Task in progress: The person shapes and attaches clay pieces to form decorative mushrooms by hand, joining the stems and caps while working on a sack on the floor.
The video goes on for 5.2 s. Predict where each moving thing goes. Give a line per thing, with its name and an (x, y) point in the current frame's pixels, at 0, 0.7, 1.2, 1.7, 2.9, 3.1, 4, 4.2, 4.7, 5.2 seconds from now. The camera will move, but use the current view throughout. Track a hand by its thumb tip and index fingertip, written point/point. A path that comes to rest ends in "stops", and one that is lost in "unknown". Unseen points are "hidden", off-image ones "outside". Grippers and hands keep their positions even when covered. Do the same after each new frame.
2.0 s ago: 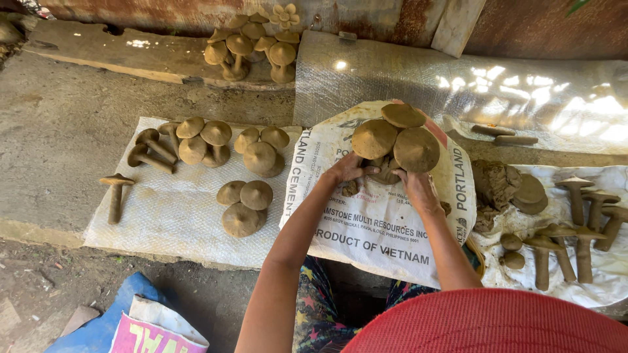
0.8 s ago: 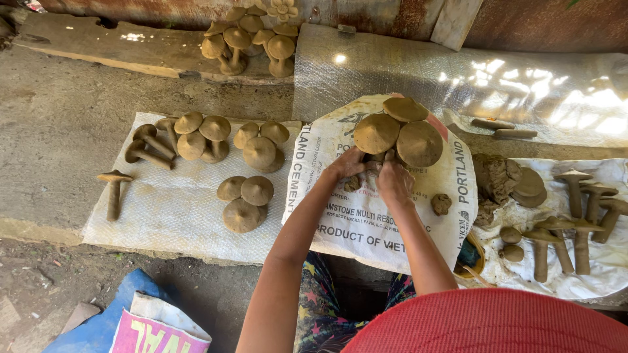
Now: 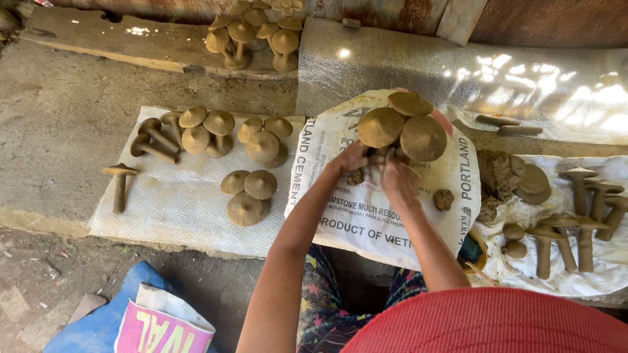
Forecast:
three-cap clay mushroom cluster: (401, 131) (399, 137) (399, 135) (400, 136) (397, 134) (397, 136) (396, 136) (398, 136) (395, 138) (397, 144)
piece of soft clay: (444, 200) (444, 200) (444, 200) (444, 200) (444, 200) (444, 200) (444, 200) (443, 204) (442, 213) (390, 219)
small rough clay lump: (354, 177) (354, 177) (354, 177) (354, 177) (354, 177) (354, 177) (354, 177) (354, 177) (354, 177) (341, 179)
left hand: (380, 163)/(379, 151) (382, 162)/(382, 146) (377, 158)/(380, 144) (378, 158)/(379, 147) (373, 154)/(378, 145) (370, 152)/(375, 144) (369, 151)/(375, 142) (369, 150)/(376, 143) (353, 143)/(365, 135) (338, 181)/(347, 171)
right hand: (382, 163)/(388, 164) (392, 191)/(387, 172) (382, 190)/(382, 166) (379, 173)/(389, 161) (387, 185)/(384, 172) (391, 180)/(386, 165) (397, 183)/(393, 168) (395, 196)/(393, 183) (420, 211)/(428, 201) (366, 209)/(372, 199)

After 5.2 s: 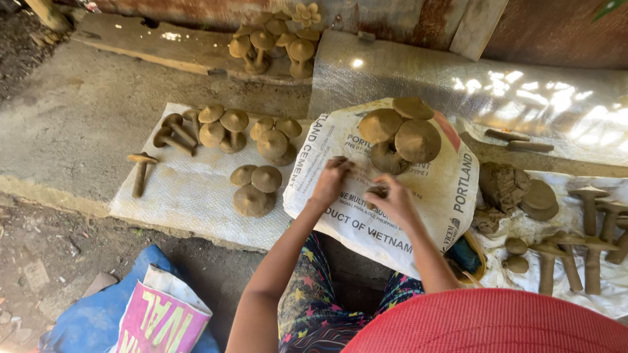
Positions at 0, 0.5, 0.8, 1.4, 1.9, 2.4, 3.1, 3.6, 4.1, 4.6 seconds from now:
piece of soft clay: (378, 191) (339, 193) (382, 280) hidden hidden hidden (449, 203) (445, 205) (437, 206) (429, 213)
small rough clay lump: (344, 167) (339, 183) (347, 173) stops
left hand: (343, 171)/(352, 162) (338, 202)/(339, 181) (422, 235)/(411, 193) (428, 238)/(431, 209) (426, 254)/(440, 238) (413, 219)/(401, 196) (402, 187)/(364, 151) (394, 188)/(372, 149) (391, 189)/(380, 152) (387, 189)/(381, 152)
right hand: (368, 197)/(375, 188) (370, 184)/(369, 160) (399, 212)/(389, 187) (410, 234)/(397, 202) (417, 246)/(406, 207) (435, 253)/(416, 240) (420, 216)/(425, 191) (425, 220)/(428, 206) (422, 217)/(423, 210) (410, 232)/(413, 220)

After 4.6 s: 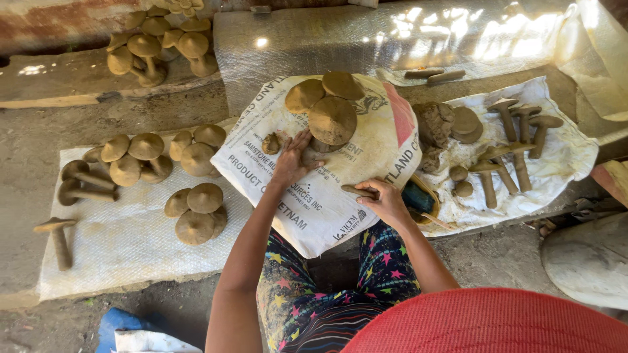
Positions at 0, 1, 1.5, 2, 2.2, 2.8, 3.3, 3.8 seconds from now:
white Portland cement sack: (319, 161) (327, 155) (325, 155) (324, 153) (328, 152) stops
piece of soft clay: (359, 191) (355, 143) (352, 135) (354, 130) (354, 133) (352, 130) hidden hidden
left hand: (326, 166)/(309, 131) (337, 151)/(320, 127) (330, 147)/(312, 120) (323, 149)/(312, 128) (327, 154)/(308, 118) (322, 155)/(308, 122) (322, 154)/(314, 123) (323, 155)/(312, 119)
right hand: (359, 202)/(358, 189) (346, 146)/(348, 142) (341, 136)/(342, 133) (340, 145)/(339, 125) (342, 144)/(340, 124) (345, 146)/(342, 130) (336, 149)/(341, 133) (335, 146)/(340, 126)

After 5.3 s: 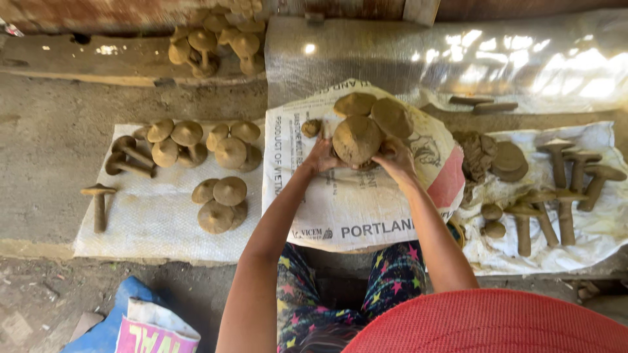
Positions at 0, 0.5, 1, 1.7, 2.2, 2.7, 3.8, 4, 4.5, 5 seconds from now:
three-cap clay mushroom cluster: (368, 127) (367, 126) (366, 125) (364, 131) (374, 130) (353, 135) (359, 131) stops
left hand: (358, 169)/(349, 124) (356, 169)/(349, 129) (355, 168)/(349, 133) (345, 165)/(347, 140) (347, 160)/(338, 133) (329, 165)/(356, 159) stops
right hand: (373, 153)/(381, 139) (374, 158)/(377, 145) (375, 155)/(378, 144) (441, 257)/(444, 250) (477, 235)/(484, 229) (353, 168)/(350, 126) (348, 156)/(356, 131) (358, 142)/(362, 131) (352, 156)/(356, 132) (369, 135)/(369, 126)

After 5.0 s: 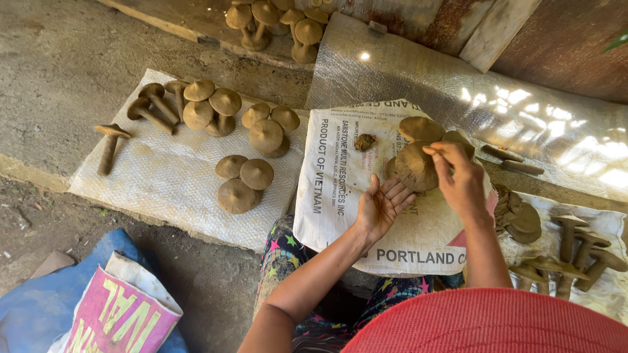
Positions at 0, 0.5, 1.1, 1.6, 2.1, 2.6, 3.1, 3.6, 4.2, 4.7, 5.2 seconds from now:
left hand: (373, 175)/(400, 177) (372, 174)/(399, 180) (371, 173)/(399, 179) (372, 174)/(401, 178) (371, 174)/(401, 177) (371, 175)/(400, 179) (371, 172)/(397, 178) (389, 183)/(383, 151) (388, 178)/(387, 161) (390, 182)/(387, 164) (395, 186)/(383, 158)
right hand: (430, 159)/(432, 150) (424, 163)/(427, 161) (452, 166)/(433, 170) (420, 175)/(421, 157) (403, 184)/(418, 158) (423, 155)/(426, 148) (469, 154)/(473, 149) (424, 182)/(435, 166) (401, 185)/(417, 166) (407, 188)/(413, 172) (407, 189)/(411, 174)

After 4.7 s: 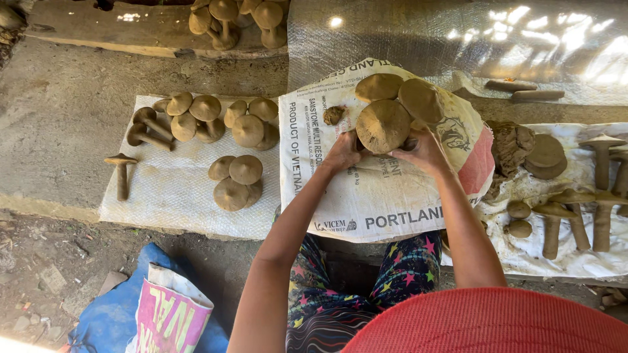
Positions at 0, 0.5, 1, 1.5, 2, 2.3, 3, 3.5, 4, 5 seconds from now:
white Portland cement sack: (384, 153) (384, 153) (384, 153) (384, 153) (384, 153) (376, 154) (368, 153) stops
left hand: (372, 153)/(366, 135) (380, 156)/(364, 130) (357, 130)/(355, 126) (385, 158)/(375, 134) (380, 152)/(371, 137) (368, 152)/(369, 134) (360, 155)/(354, 91) (408, 145)/(430, 114) stops
right hand: (392, 155)/(395, 136) (395, 155)/(396, 138) (392, 157)/(395, 138) (391, 150)/(396, 138) (393, 150)/(397, 137) (387, 149)/(410, 127) (375, 151)/(393, 136) (375, 148)/(394, 137) (374, 152)/(393, 134) (385, 155)/(402, 145)

